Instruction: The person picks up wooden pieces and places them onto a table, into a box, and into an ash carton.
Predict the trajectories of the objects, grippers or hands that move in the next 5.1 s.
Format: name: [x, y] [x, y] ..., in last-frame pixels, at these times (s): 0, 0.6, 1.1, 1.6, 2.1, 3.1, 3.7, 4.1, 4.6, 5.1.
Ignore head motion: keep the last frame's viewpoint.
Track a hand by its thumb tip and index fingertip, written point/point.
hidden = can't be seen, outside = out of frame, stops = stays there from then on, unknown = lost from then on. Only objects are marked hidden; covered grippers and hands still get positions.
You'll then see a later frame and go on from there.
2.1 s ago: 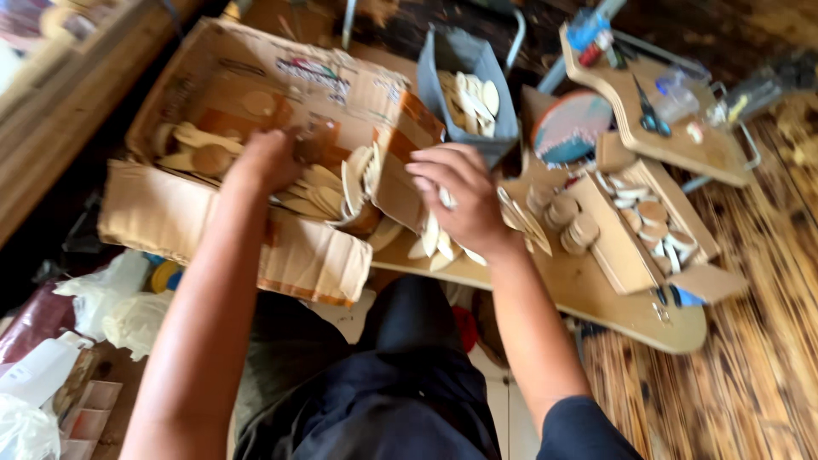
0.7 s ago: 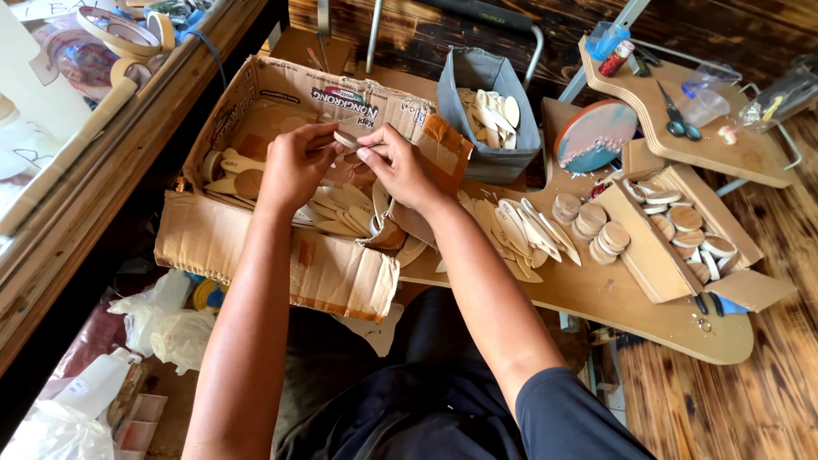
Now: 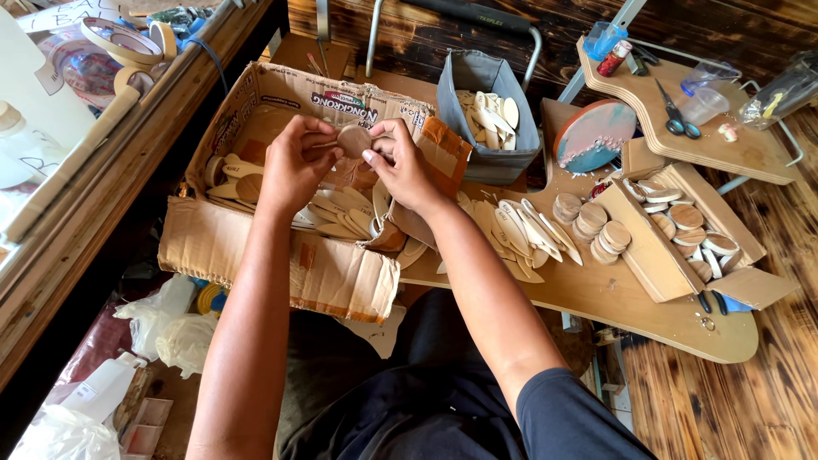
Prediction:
dark round wooden disc: [354, 141] [353, 149] [351, 149] [356, 152] [504, 175] [573, 197] stops
white-rimmed round wooden disc: [251, 188] [251, 188] [251, 188] [251, 188] [251, 188] hidden hidden [357, 158] [358, 163] [341, 155]
left hand: [339, 154]/[333, 130] [345, 163]/[350, 147] [349, 159]/[352, 137] [338, 166]/[352, 137] [337, 172]/[350, 155] [271, 146]/[291, 126] [268, 192]/[251, 173] [354, 184]/[359, 148] [362, 170]/[370, 153] [339, 153]/[340, 141]
right hand: [368, 151]/[371, 134] [355, 157]/[357, 143] [350, 174]/[353, 149] [357, 170]/[361, 140] [490, 191]/[514, 156] [560, 206]/[580, 184] [510, 202]/[516, 171] [417, 201]/[414, 176] [389, 177]/[382, 162] [359, 168]/[356, 158]

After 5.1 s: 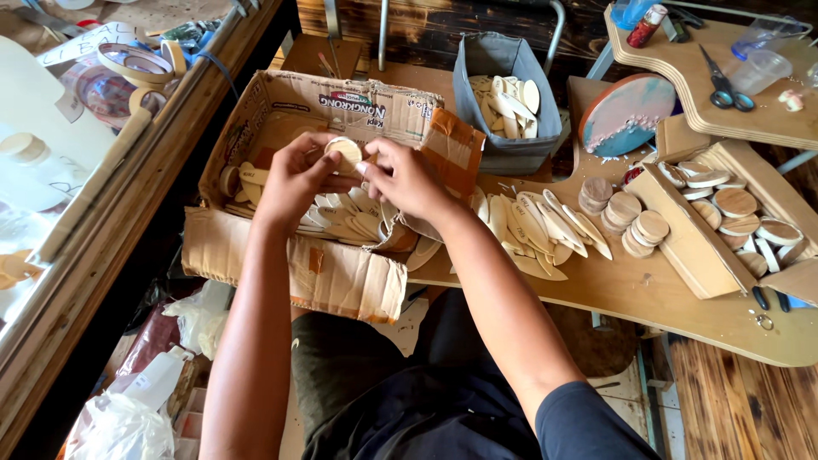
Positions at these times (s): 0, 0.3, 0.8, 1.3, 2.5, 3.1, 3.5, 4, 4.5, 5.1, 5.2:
white-rimmed round wooden disc: [343, 156] [351, 158] [358, 167] [363, 160] [361, 164] [353, 168] [358, 173] [356, 167] [362, 171] stops
left hand: [340, 154]/[342, 141] [338, 146]/[350, 141] [355, 160]/[353, 158] [347, 161]/[354, 151] [367, 189]/[357, 146] [362, 173]/[362, 153] [343, 157]/[352, 170] [361, 170]/[354, 152] [355, 170]/[354, 158] [356, 177]/[354, 170] [361, 177]/[357, 162]
right hand: [362, 168]/[360, 157] [370, 163]/[364, 156] [370, 155]/[366, 170] [380, 151]/[373, 160] [375, 156]/[371, 171] [362, 169]/[365, 185] [362, 169]/[370, 189] [367, 162]/[355, 150] [369, 166]/[367, 160] [365, 172]/[362, 160] [363, 174]/[361, 164]

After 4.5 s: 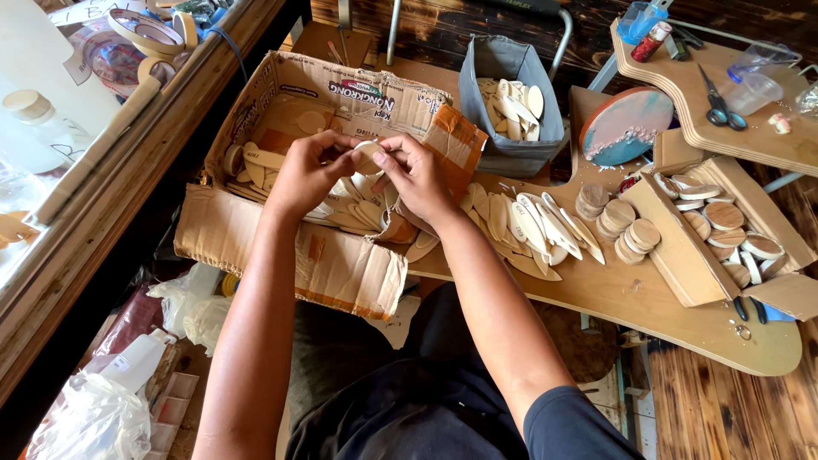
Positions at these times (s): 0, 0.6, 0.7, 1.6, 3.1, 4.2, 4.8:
white-rimmed round wooden disc: [368, 157] [365, 160] [365, 160] [362, 153] [363, 167] [650, 242] [704, 187]
left hand: [361, 156]/[360, 144] [362, 163]/[359, 156] [367, 163]/[363, 149] [363, 159]/[358, 139] [355, 151]/[357, 153] [348, 148]/[345, 143] [337, 159]/[350, 136]
right hand: [375, 153]/[373, 147] [371, 159]/[368, 147] [369, 160]/[367, 150] [372, 166]/[371, 142] [378, 164]/[381, 157] [643, 261]/[649, 247] [691, 199]/[699, 172]

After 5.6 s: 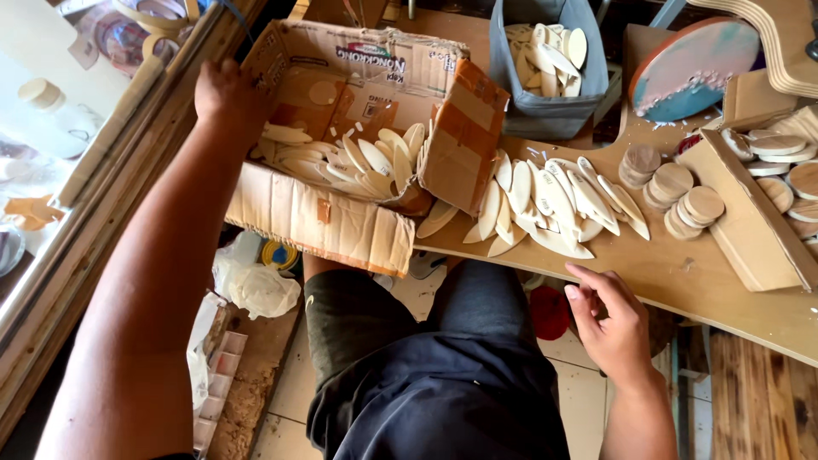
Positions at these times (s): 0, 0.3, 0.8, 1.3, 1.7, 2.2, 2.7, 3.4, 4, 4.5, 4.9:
white-rimmed round wooden disc: hidden hidden [325, 84] [337, 114] [350, 128] [354, 135] [357, 129] [358, 130] [352, 116] stops
left hand: [255, 113]/[254, 103] [256, 124]/[248, 101] [315, 89]/[313, 82] [338, 122]/[330, 107] [329, 114]/[336, 113] [340, 117]/[343, 126] [353, 130]/[351, 121] [339, 122]/[349, 122] [335, 126]/[344, 112] [333, 132]/[329, 105] [335, 129]/[332, 119]
right hand: [573, 291]/[571, 266] [576, 299]/[572, 277] [460, 222]/[450, 197] [358, 96]/[352, 112] [369, 104]/[366, 121] [362, 111]/[359, 126] [363, 112]/[363, 115] [367, 107]/[366, 120] [375, 101]/[359, 110] [368, 130]/[360, 102] [364, 130]/[369, 96]

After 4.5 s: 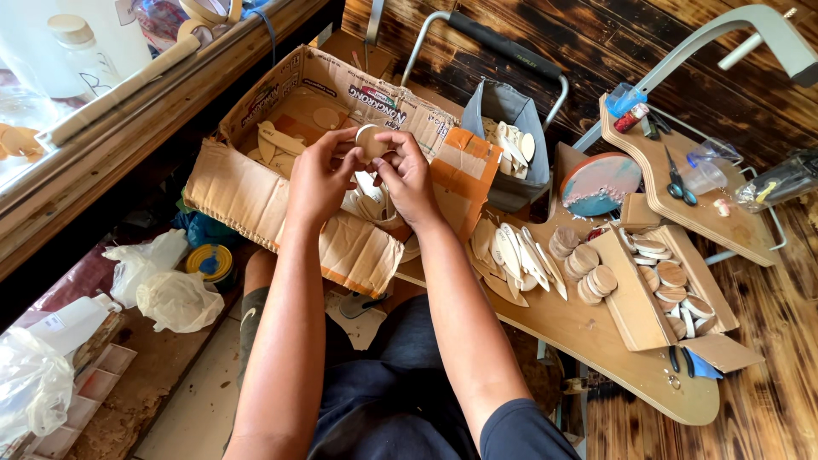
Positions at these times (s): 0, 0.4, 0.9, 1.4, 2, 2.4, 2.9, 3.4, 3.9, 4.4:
white-rimmed round wooden disc: [372, 142] [366, 142] [365, 151] [368, 158] [365, 156] stops
left hand: [357, 152]/[356, 129] [355, 150]/[353, 141] [363, 150]/[356, 140] [361, 149]/[362, 150] [361, 154]/[360, 146] [360, 156]/[363, 143] [361, 159]/[362, 145] [363, 155]/[356, 133] [353, 144]/[349, 139] [359, 153]/[359, 143]
right hand: [376, 160]/[377, 135] [374, 159]/[384, 133] [377, 150]/[373, 145] [380, 151]/[375, 145] [372, 153]/[369, 151] [377, 152]/[374, 146] stops

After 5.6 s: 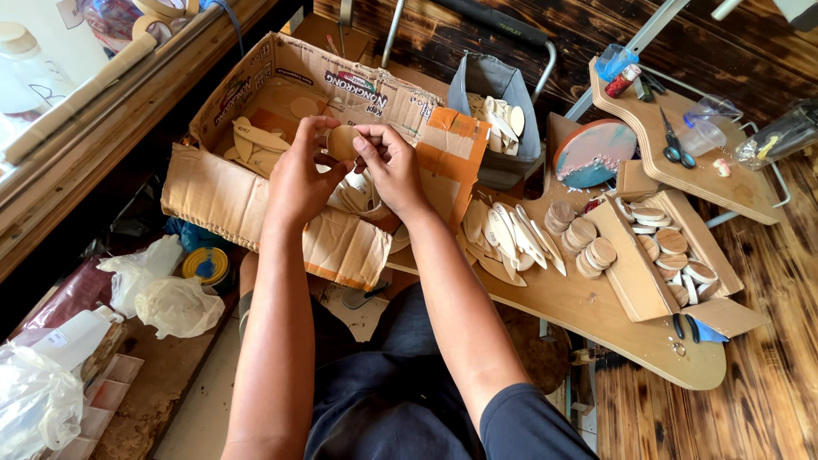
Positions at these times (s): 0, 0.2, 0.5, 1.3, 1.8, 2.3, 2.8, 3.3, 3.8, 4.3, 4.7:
white-rimmed round wooden disc: [343, 143] [344, 146] [350, 152] [352, 148] [356, 154] [342, 150] [341, 147] [343, 136] [342, 137] [343, 136] [344, 130]
left hand: [349, 166]/[334, 124] [352, 170]/[337, 129] [360, 175]/[340, 138] [363, 158]/[339, 144] [356, 168]/[347, 152] [328, 141]/[341, 167] [323, 136]/[330, 165] [336, 143]/[330, 114] [336, 141]/[334, 123] [332, 147]/[325, 114] [330, 157]/[328, 116]
right hand: [357, 138]/[355, 130] [358, 138]/[356, 132] [366, 134]/[361, 136] [362, 136]/[353, 131] [370, 133]/[365, 143] [363, 138]/[358, 146] [357, 141]/[356, 144] [355, 139]/[358, 136] [356, 141]/[358, 137] [355, 141]/[355, 134] [364, 140]/[368, 121]

